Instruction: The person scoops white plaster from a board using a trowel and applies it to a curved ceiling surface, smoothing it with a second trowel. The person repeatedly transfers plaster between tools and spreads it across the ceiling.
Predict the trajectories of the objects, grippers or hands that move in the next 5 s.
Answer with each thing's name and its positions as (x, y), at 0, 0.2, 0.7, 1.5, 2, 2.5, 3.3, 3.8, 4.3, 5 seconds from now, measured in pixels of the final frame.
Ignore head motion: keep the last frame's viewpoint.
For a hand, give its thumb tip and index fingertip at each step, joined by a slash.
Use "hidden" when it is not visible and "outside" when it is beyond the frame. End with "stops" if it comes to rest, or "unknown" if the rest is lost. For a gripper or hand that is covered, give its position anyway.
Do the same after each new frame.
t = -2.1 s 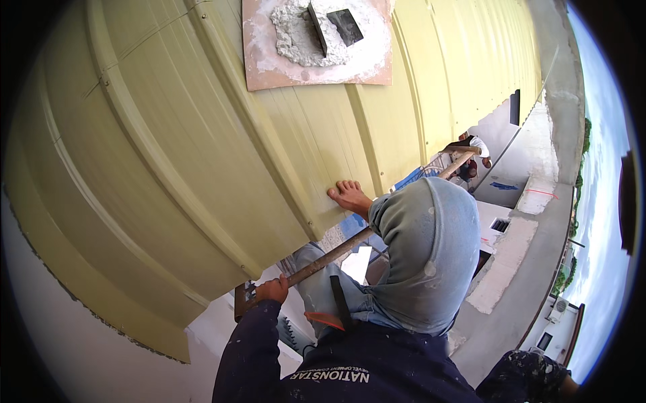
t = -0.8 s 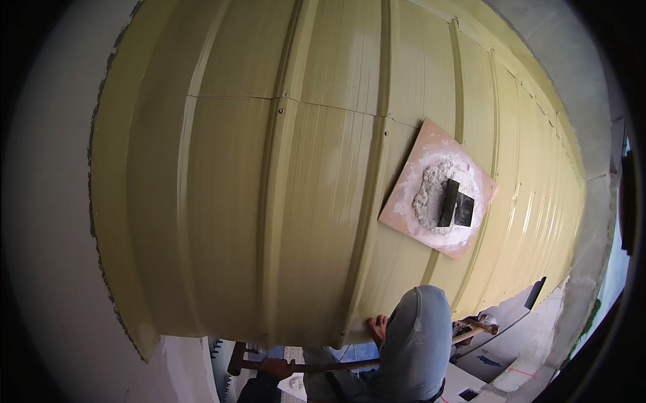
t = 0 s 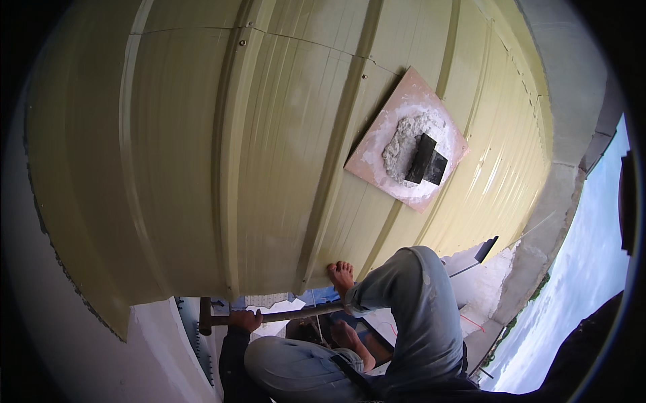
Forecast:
pink square board with white plaster: (408, 141) (408, 141) (408, 141) (408, 141) (403, 144) (395, 145) (428, 138) (432, 136) (419, 139) (435, 134)
wide dark metal scraper: (421, 158) (421, 158) (421, 158) (421, 158) (421, 158) (421, 158) (476, 127) (474, 125) (460, 134) (477, 129)
smaller gray metal scraper: (435, 167) (435, 167) (435, 167) (435, 167) (435, 167) (454, 158) (476, 147) (475, 147) (461, 152) (478, 147)
left hand: (259, 312)/(248, 320) (255, 307)/(244, 316) (228, 257)/(216, 262) (297, 78)/(292, 95) (339, 108)/(327, 114) (347, 94)/(341, 94) (424, 40)/(429, 24) (401, 76)/(402, 48) (411, 114)/(404, 77) (398, 71)/(416, 60)
right hand: (347, 269)/(348, 265) (342, 271)/(344, 267) (326, 264)/(328, 262) (398, 220)/(399, 216) (509, 174)/(493, 170) (424, 174)/(412, 173) (456, 193)/(451, 187) (449, 192)/(442, 184) (433, 193)/(425, 185) (446, 186)/(437, 189)

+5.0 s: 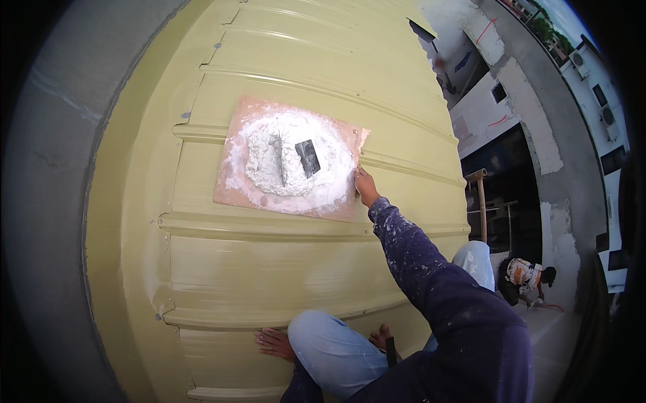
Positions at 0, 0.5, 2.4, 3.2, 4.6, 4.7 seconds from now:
wide dark metal scraper: (282, 159) (280, 157) (275, 159) (275, 159) (240, 163) (234, 163)
left hand: (272, 332)/(261, 330) (264, 337)/(244, 330) (218, 323)/(218, 316) (212, 174)/(209, 180) (232, 165)/(235, 180) (221, 165)/(227, 171)
right hand: (354, 171)/(356, 169) (356, 167)/(355, 169) (345, 172)/(343, 168) (360, 167)/(354, 166) (304, 157)/(306, 153) (307, 160)/(309, 156)

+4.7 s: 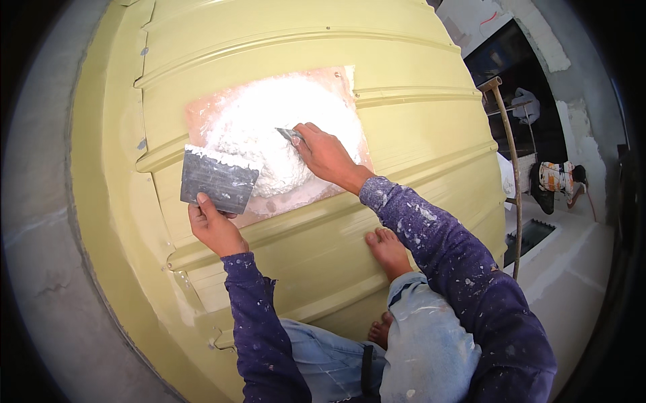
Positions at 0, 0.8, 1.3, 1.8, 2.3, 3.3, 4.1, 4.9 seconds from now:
wide dark metal scraper: (218, 180) (232, 184) (226, 186) (231, 192) (281, 162) (271, 150) (299, 160) (288, 165)
smaller gray metal scraper: (289, 135) (303, 139) (298, 137) (312, 126) (303, 114) (290, 105) (297, 106) (278, 106)
left hand: (201, 194)/(212, 196) (206, 184)/(215, 184) (198, 189)/(207, 184) (204, 199)/(212, 192) (248, 168)/(255, 162) (238, 157)/(245, 152) (270, 148)/(280, 143) (264, 161)/(270, 156)
right hand: (296, 141)/(296, 136) (311, 140)/(311, 133) (304, 142)/(307, 138) (313, 121)/(314, 117) (328, 135)/(319, 108) (308, 132)/(301, 105) (290, 84)/(281, 109) (298, 94)/(292, 99)

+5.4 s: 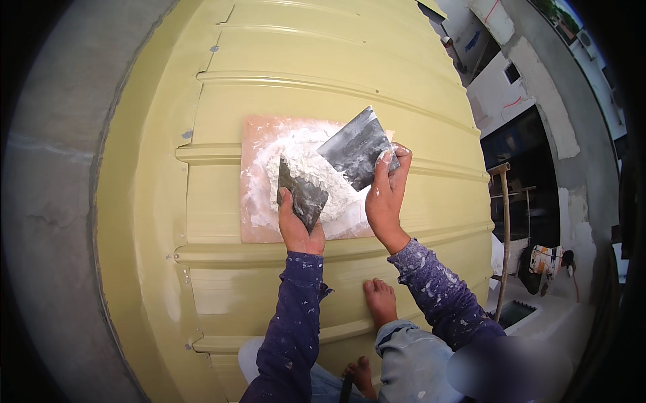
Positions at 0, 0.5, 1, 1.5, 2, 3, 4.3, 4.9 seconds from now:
pink square board with white plaster: (313, 176) (313, 176) (313, 176) (313, 176) (313, 176) (313, 176) (305, 218) (314, 220)
wide dark metal scraper: (302, 194) (309, 200) (288, 207) (324, 212) (329, 204) (268, 210) (187, 246) (190, 244)
smaller gray metal scraper: (357, 148) (366, 175) (348, 203) (365, 162) (362, 174) (287, 186) (188, 228) (191, 225)
left hand: (283, 187)/(291, 179) (295, 190)/(305, 184) (274, 195)/(283, 192) (298, 205)/(305, 198) (305, 198)/(314, 188) (249, 210)/(258, 200) (174, 247)/(179, 236) (177, 247)/(180, 234)
right hand: (377, 158)/(380, 150) (377, 157)/(373, 159) (359, 176)/(353, 185) (377, 197)/(390, 164) (370, 218)/(382, 182) (293, 227)/(282, 219) (375, 249)/(376, 262) (387, 227)/(386, 237)

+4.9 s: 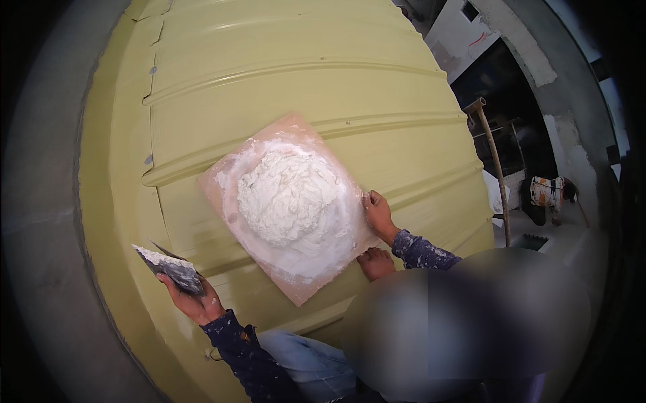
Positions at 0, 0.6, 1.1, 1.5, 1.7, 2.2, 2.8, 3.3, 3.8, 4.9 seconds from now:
pink square board with white plaster: (289, 207) (299, 194) (299, 192) (299, 191) (298, 192) (296, 192) stops
wide dark metal scraper: (171, 269) (171, 270) (170, 272) (166, 269) (165, 266) (167, 271) (266, 249) (290, 243) (227, 259) (232, 255)
smaller gray metal scraper: (167, 251) (168, 251) (165, 253) (162, 250) (162, 248) (170, 258) (278, 225) (306, 208) (347, 188) (314, 231)
left hand: (159, 276)/(160, 263) (158, 273)/(159, 259) (154, 275)/(155, 260) (154, 272)/(154, 257) (155, 270)/(155, 255) (155, 274)/(155, 258) (237, 252)/(239, 235) (267, 244)/(266, 227) (206, 266)/(210, 249) (212, 261)/(213, 246)
right hand: (364, 194)/(367, 205) (365, 191)/(369, 191) (352, 164)/(348, 170) (352, 161)/(347, 166) (350, 161)/(346, 166) (350, 161)/(346, 167) (312, 235)/(298, 226) (313, 228)/(302, 223) (352, 204)/(351, 191) (326, 234)/(307, 226)

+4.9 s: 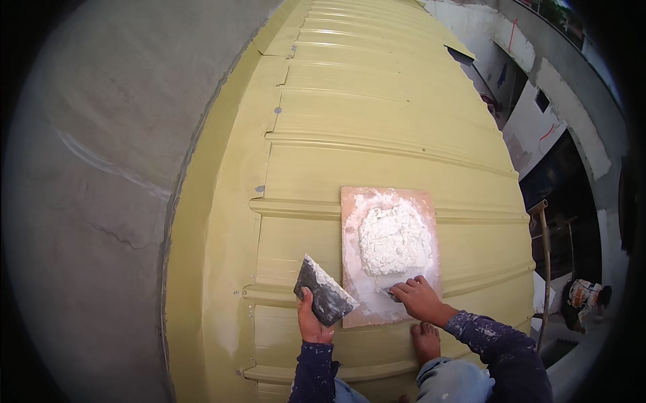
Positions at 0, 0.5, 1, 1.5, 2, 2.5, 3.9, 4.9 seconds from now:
wide dark metal scraper: (325, 291) (327, 290) (329, 289) (346, 294) (370, 298) (369, 301) (401, 297) (377, 266)
smaller gray metal scraper: (394, 293) (397, 277) (392, 278) (421, 270) (402, 304) (406, 285) (433, 242) (415, 244)
left hand: (306, 290)/(309, 278) (307, 286)/(317, 277) (313, 286)/(321, 278) (329, 283)/(337, 278) (359, 286)/(373, 280) (350, 289)/(362, 281) (383, 280)/(395, 274) (354, 263)/(365, 255)
right hand: (403, 298)/(390, 287) (404, 291)/(392, 283) (403, 286)/(393, 278) (422, 279)/(417, 267) (405, 325)/(396, 321) (416, 299)/(400, 289) (436, 219)/(421, 237) (422, 268)/(431, 244)

